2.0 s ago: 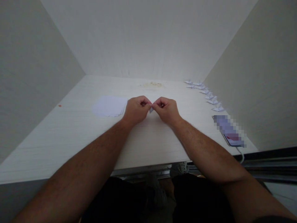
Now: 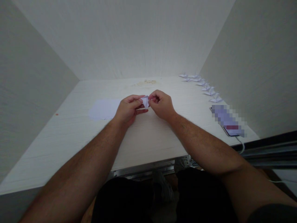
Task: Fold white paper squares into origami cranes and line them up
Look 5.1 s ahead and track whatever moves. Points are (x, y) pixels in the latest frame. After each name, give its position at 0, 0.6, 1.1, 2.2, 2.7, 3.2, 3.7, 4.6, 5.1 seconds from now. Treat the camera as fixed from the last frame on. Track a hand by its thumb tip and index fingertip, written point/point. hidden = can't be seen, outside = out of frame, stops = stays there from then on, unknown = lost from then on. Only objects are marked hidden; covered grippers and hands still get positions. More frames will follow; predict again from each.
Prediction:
right hand: (150, 101)/(149, 100) (144, 106)/(145, 103) (145, 105)/(145, 104) (151, 97)/(151, 98) (148, 100)/(148, 102) (148, 100)/(149, 102) (148, 101)/(151, 104) (145, 107)/(148, 106) (145, 106)/(150, 105)

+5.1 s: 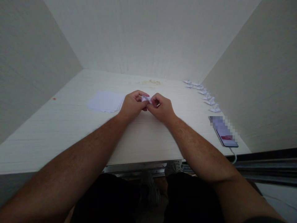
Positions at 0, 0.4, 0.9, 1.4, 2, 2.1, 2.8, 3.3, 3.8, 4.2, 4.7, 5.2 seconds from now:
partly folded white paper crane: (146, 100) (149, 100) (148, 99) (150, 100) (151, 100) (152, 100) (155, 100) (153, 100) (154, 100) (152, 100) stops
left hand: (149, 104)/(148, 97) (148, 102)/(148, 98) (148, 102)/(147, 97) (148, 102)/(148, 101) (150, 102)/(153, 97) (151, 103)/(154, 95) (154, 102)/(157, 97) (152, 102)/(156, 93) (153, 96)/(152, 90) (154, 99)/(152, 98) (151, 98)/(150, 98) (150, 101)/(148, 100)
right hand: (147, 105)/(153, 105) (151, 103)/(154, 103) (152, 103)/(153, 102) (156, 101)/(156, 105) (153, 100)/(152, 101) (154, 100)/(152, 100) (155, 99)/(155, 98) (160, 97)/(156, 95) (160, 97)/(157, 96) (154, 96)/(158, 95) (154, 97)/(157, 93) (153, 101)/(151, 92)

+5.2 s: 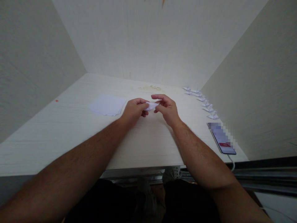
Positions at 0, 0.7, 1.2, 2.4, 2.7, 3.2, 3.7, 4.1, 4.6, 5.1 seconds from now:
left hand: (151, 106)/(149, 105) (150, 106)/(151, 106) (155, 106)/(152, 101) (153, 106)/(148, 103) (153, 107)/(148, 103) (154, 107)/(150, 103) (154, 106)/(149, 107) (154, 105)/(148, 107) (154, 106)/(149, 107) (146, 97)/(149, 103)
right hand: (154, 106)/(152, 98) (151, 109)/(153, 110) (153, 106)/(156, 105) (153, 102)/(157, 105) (155, 101)/(158, 104) (153, 100)/(157, 104) (156, 99)/(159, 104) (156, 98)/(159, 105) (156, 99)/(160, 105) (158, 97)/(159, 101)

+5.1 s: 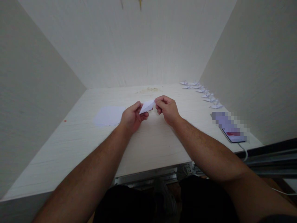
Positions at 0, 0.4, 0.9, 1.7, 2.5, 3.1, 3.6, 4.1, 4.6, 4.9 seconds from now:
left hand: (143, 101)/(147, 106) (150, 109)/(145, 102) (151, 108)/(148, 108) (149, 108)/(144, 105) (147, 109)/(145, 105) (146, 109)/(145, 107) (149, 106)/(145, 108) (148, 105)/(146, 105) (148, 106)/(146, 107) (152, 109)/(149, 109)
right hand: (154, 99)/(156, 103) (149, 103)/(153, 102) (147, 106)/(153, 109) (149, 109)/(151, 105) (150, 108)/(151, 106) (151, 109)/(152, 107) (152, 109)/(150, 109) (149, 105)/(152, 106) (150, 106)/(151, 108) (148, 108)/(150, 110)

